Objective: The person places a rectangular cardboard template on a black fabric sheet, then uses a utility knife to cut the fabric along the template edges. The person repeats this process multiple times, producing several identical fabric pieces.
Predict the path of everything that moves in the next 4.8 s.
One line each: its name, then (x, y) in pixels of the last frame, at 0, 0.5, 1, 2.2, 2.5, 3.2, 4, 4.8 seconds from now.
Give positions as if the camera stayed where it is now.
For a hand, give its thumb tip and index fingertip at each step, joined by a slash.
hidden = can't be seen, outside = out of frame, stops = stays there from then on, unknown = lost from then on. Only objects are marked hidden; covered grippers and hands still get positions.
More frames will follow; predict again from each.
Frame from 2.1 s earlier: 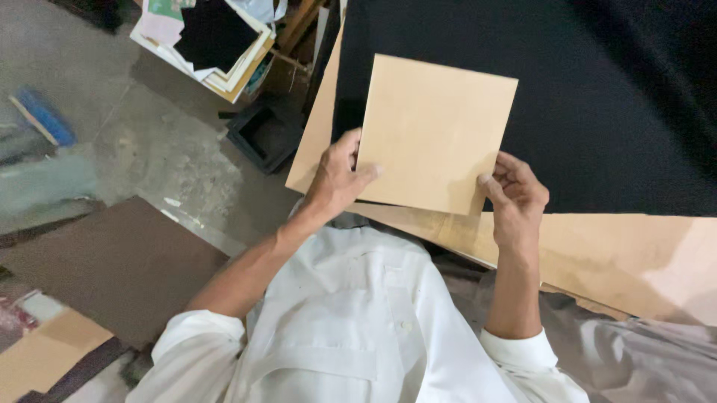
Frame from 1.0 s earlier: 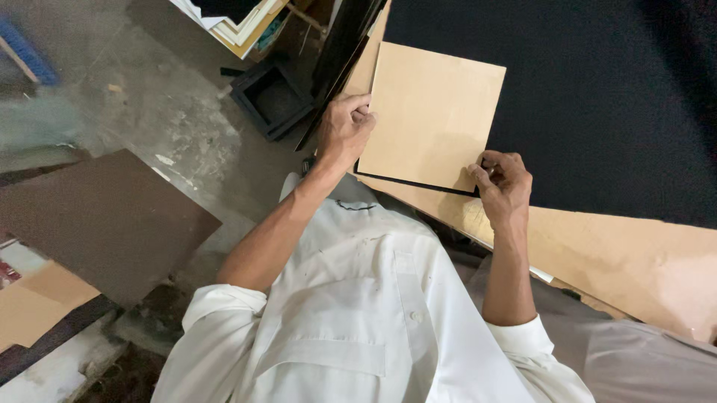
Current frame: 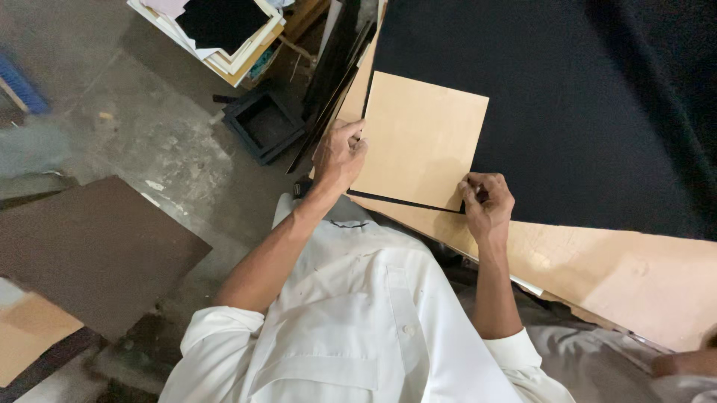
square tan cardboard template: (419, 142) (421, 141) (427, 141) (436, 141) stops
large black fabric sheet: (566, 101) (566, 101) (566, 101) (607, 38) (616, 35) (644, 16) (632, 43) (632, 43)
small utility knife blade: hidden hidden hidden hidden hidden hidden (595, 244) (525, 91)
left hand: (363, 144)/(362, 124) (363, 144)/(364, 126) (370, 148)/(367, 129) (662, 184)/(663, 174) (685, 172)/(689, 165) (700, 150)/(702, 143) (630, 156)/(631, 147) (463, 180)/(464, 103)
right hand: (463, 185)/(467, 178) (472, 182)/(472, 175) (481, 185)/(485, 175) (679, 223)/(687, 212) (644, 218)/(660, 199) (631, 158)/(647, 145) (600, 251)/(603, 246) (528, 99)/(530, 95)

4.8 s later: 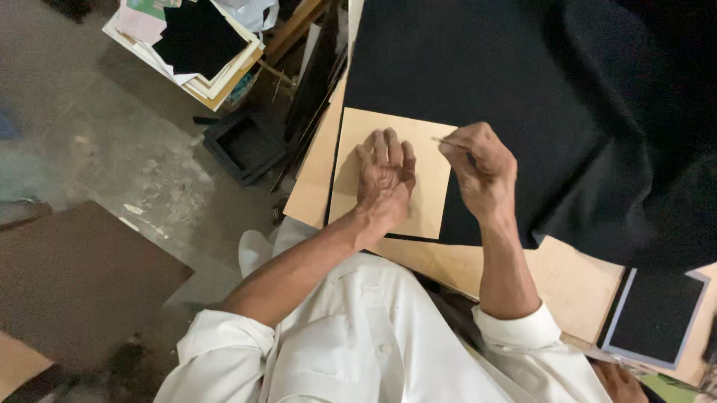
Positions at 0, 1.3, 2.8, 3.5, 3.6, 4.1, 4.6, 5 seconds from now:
small utility knife blade: (441, 141) (342, 102) hidden (493, 99) (478, 122) (450, 132) (450, 133) (428, 236)
left hand: (407, 210)/(403, 142) (400, 187)/(399, 140) (398, 209)/(396, 143) (397, 212)/(399, 148) (398, 213)/(410, 150) (398, 224)/(427, 148) (396, 221)/(425, 151) (395, 223)/(422, 157)
right hand: (445, 147)/(445, 145) (353, 107)/(345, 101) (455, 128)/(458, 131) (483, 116)/(485, 115) (476, 130)/(478, 126) (450, 143)/(451, 136) (449, 147)/(450, 143) (427, 251)/(428, 244)

